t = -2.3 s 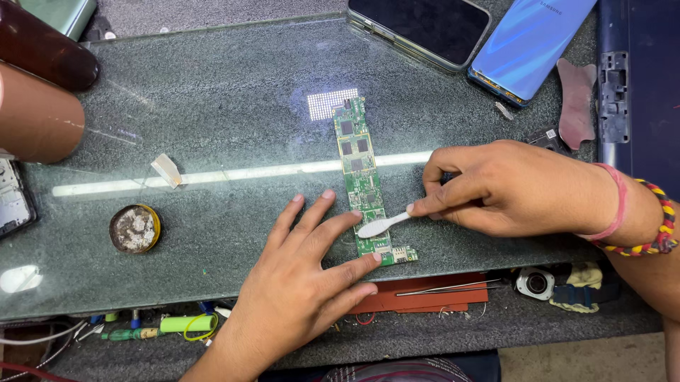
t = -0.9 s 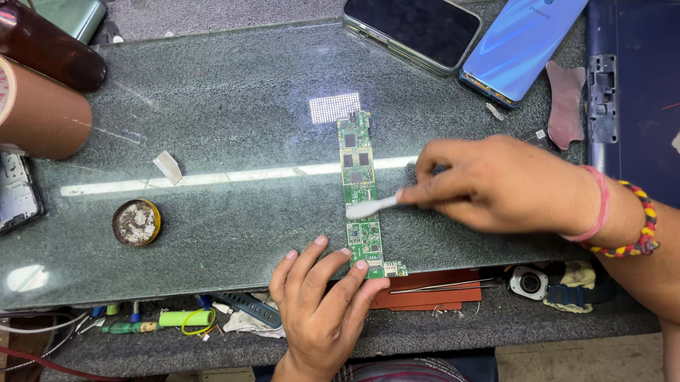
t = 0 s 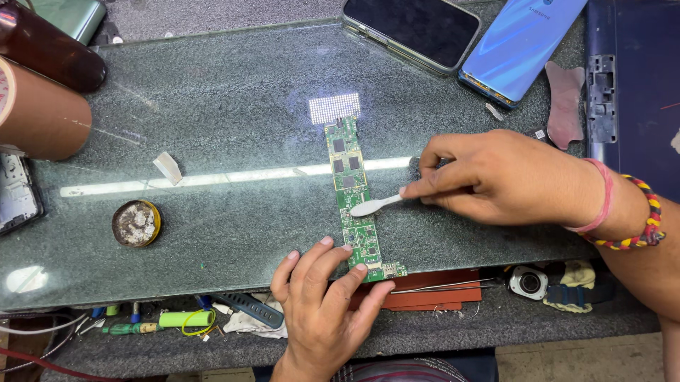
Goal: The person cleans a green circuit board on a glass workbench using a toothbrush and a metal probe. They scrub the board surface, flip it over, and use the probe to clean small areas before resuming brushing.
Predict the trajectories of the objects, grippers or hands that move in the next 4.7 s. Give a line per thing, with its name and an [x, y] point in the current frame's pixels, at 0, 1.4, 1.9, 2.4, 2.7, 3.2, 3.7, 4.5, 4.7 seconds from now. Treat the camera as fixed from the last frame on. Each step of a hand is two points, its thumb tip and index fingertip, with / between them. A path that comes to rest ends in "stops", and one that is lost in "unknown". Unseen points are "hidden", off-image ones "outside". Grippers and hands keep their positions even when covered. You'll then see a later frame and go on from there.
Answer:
green circuit board: [353, 199] [362, 212] [362, 216] [361, 217] [360, 215] [362, 221] [362, 229] [361, 232] [362, 235]
white and yellow toothbrush: [402, 197] [403, 214] [402, 197] [399, 198] [398, 194] [399, 199] [397, 199] [396, 179] [395, 199]
left hand: [387, 288]/[363, 273] [368, 289]/[362, 286] [367, 288]/[361, 289] [367, 288]/[361, 288] [368, 289]/[360, 289] [368, 290]/[362, 272] [372, 292]/[370, 269] [364, 292]/[367, 275] [368, 291]/[370, 277]
right hand: [443, 209]/[404, 199] [448, 220]/[403, 217] [444, 206]/[409, 204] [443, 208]/[401, 199] [445, 201]/[403, 196] [441, 210]/[406, 202] [444, 206]/[404, 201] [434, 196]/[399, 189] [440, 206]/[398, 199]

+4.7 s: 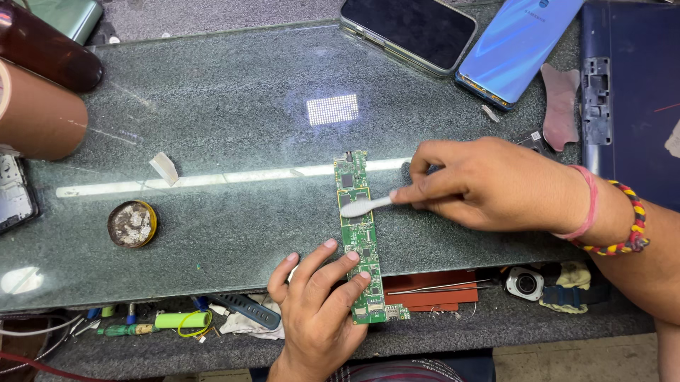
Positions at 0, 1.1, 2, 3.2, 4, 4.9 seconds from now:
green circuit board: [358, 236] [363, 253] [364, 256] [366, 268] [367, 272] [369, 274]
white and yellow toothbrush: [391, 199] [391, 186] [390, 193] [390, 198] [391, 186] [392, 194]
left hand: [364, 291]/[366, 278] [344, 286]/[368, 272] [352, 286]/[367, 275] [352, 281]/[367, 257] [350, 278]/[369, 263] [355, 280]/[369, 264]

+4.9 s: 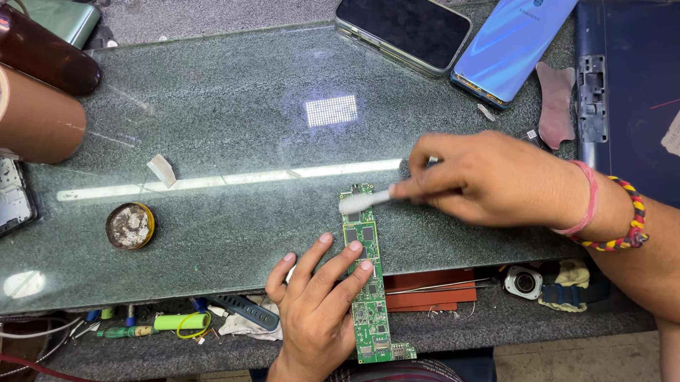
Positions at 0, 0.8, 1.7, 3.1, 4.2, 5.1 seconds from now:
white and yellow toothbrush: [389, 194] [391, 186] [394, 209] [392, 206] [392, 211] [401, 154]
right hand: [430, 203]/[395, 197] [428, 195]/[394, 188] [430, 215]/[399, 209] [432, 213]/[396, 210] [428, 217]/[399, 212] [421, 172]/[397, 153]

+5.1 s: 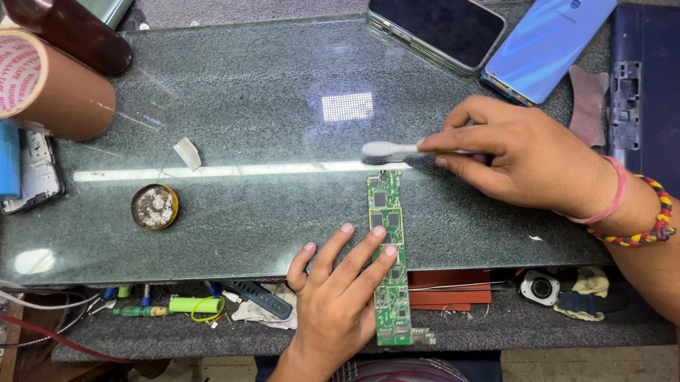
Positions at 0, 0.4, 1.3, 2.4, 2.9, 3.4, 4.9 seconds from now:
green circuit board: [389, 260] [388, 248] [379, 213] [387, 184] [389, 181] hidden [388, 181]
white and yellow toothbrush: [425, 147] [444, 112] [464, 110] stops
metal tweezers (probe): hidden hidden [441, 287] [511, 285] [479, 271] [478, 277] [475, 283]
left hand: [364, 277]/[391, 248] [384, 293]/[398, 257] [403, 310]/[377, 247] [402, 275]/[392, 248] [401, 273]/[395, 249] unknown
right hand: [446, 166]/[423, 146] [461, 122]/[441, 107] [461, 317]/[444, 289] [462, 277]/[484, 282] [429, 259]/[446, 266] [426, 264]/[444, 268] [425, 267]/[445, 274]

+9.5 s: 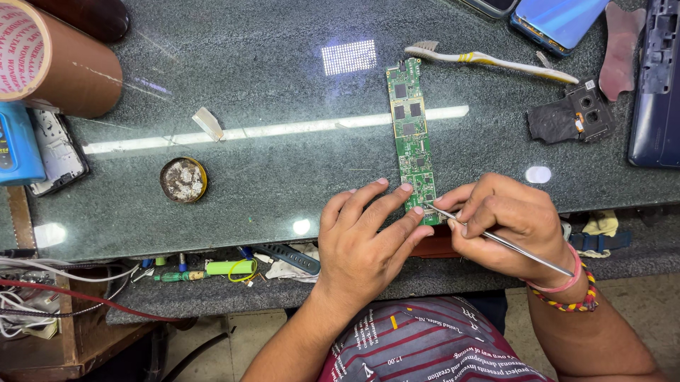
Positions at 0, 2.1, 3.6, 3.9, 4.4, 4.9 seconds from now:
green circuit board: [412, 143] [413, 144] [412, 156] [407, 159] [408, 165] [411, 174]
white and yellow toothbrush: [491, 60] [491, 60] [491, 60] [491, 60] [488, 61] [500, 140]
metal tweezers (probe): [499, 240] [500, 237] [561, 211] [528, 159] [500, 142] [500, 142]
left hand: [428, 234]/[418, 214] [429, 233]/[418, 214] [423, 242]/[410, 223] [427, 251]/[411, 209] [399, 235]/[410, 202] [394, 228]/[410, 207]
right hand: [449, 226]/[473, 232] [448, 222]/[471, 230] [519, 193]/[525, 184] [497, 169]/[505, 141] [516, 91]/[527, 61] [530, 160]/[501, 127]

